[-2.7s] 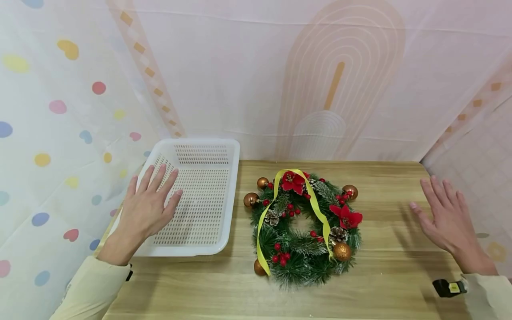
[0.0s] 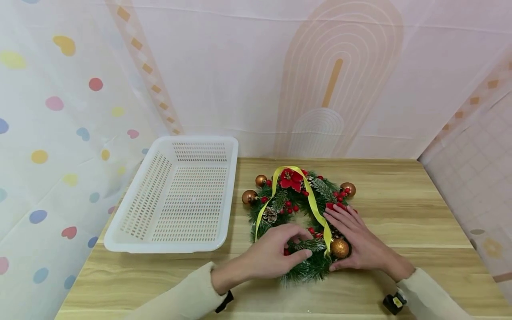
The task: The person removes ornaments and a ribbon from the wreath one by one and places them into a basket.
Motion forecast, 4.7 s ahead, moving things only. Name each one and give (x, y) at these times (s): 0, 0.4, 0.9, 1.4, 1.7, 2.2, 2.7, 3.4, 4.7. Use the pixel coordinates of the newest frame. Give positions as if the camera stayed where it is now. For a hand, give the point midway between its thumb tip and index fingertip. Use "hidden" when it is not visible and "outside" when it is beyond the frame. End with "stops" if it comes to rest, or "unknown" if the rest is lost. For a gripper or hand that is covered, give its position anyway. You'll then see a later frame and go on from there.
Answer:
glittery gold ball ornament: (340, 248) (340, 248) (339, 248) (337, 247) (338, 245) (335, 240) (322, 231) (314, 223) (308, 224)
left hand: (299, 245) (320, 249) (328, 246) (327, 245) (326, 244) (325, 240) (311, 228) (301, 220) (297, 222)

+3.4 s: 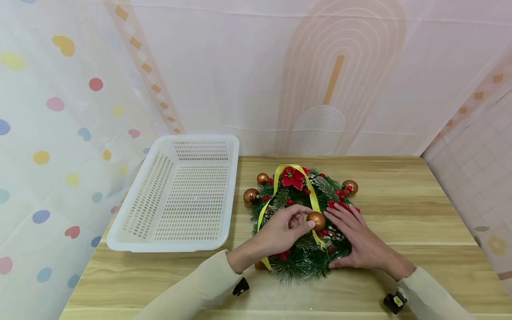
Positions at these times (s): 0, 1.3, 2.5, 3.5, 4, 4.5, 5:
yellow ribbon: (290, 165) (290, 165) (290, 165) (290, 166) (293, 169) (295, 173) (299, 179)
right hand: (314, 237) (313, 237) (305, 245) (309, 221) (327, 202) (338, 196) (353, 193)

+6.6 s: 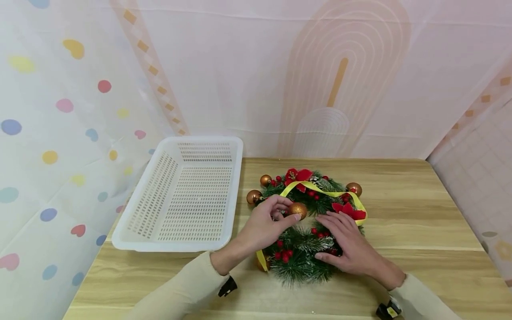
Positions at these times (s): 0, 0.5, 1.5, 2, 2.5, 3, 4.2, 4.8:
glittery gold ball ornament: (298, 211) (266, 198) (191, 177) (184, 181) (182, 182) (192, 194) stops
left hand: (285, 211) (254, 199) (179, 178) (173, 180) (171, 180) (183, 181) (260, 251) (259, 262)

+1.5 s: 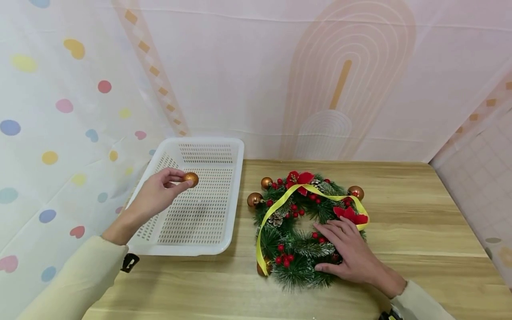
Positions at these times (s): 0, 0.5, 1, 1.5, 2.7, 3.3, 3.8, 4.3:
glittery gold ball ornament: (191, 180) (184, 183) (182, 184) (192, 196) stops
left hand: (179, 180) (173, 182) (171, 182) (183, 183) (261, 255) (259, 265) stops

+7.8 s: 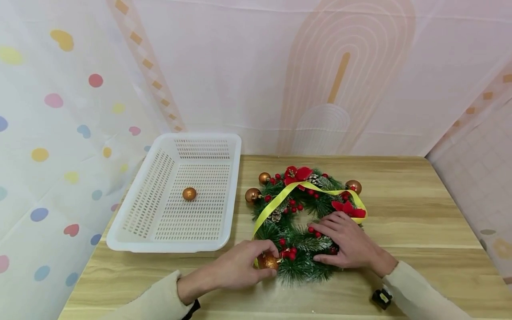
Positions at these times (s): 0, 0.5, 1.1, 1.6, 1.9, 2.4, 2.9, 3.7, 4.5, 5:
glittery gold ball ornament: (270, 262) (269, 266) (264, 261) (256, 242) (250, 235) (240, 222) (229, 213) (212, 200) (192, 190) (189, 189)
left hand: (265, 266) (265, 269) (260, 264) (251, 244) (246, 236) (236, 224) (225, 215) (207, 200) (187, 189) (185, 187)

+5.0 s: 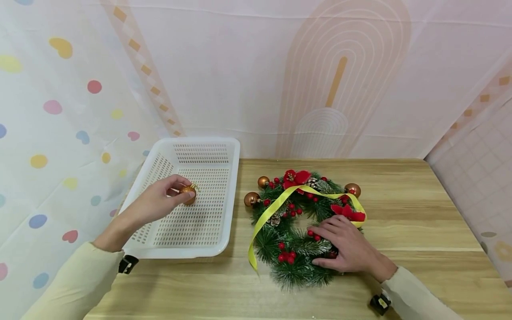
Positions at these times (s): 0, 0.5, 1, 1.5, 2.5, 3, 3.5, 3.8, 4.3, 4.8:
glittery gold ball ornament: (187, 193) (198, 236) (198, 236) (198, 236) (198, 236) (198, 236) (198, 236) hidden hidden hidden
left hand: (183, 191) (183, 190) (204, 191) (228, 192) (253, 192) (250, 187) (249, 193) stops

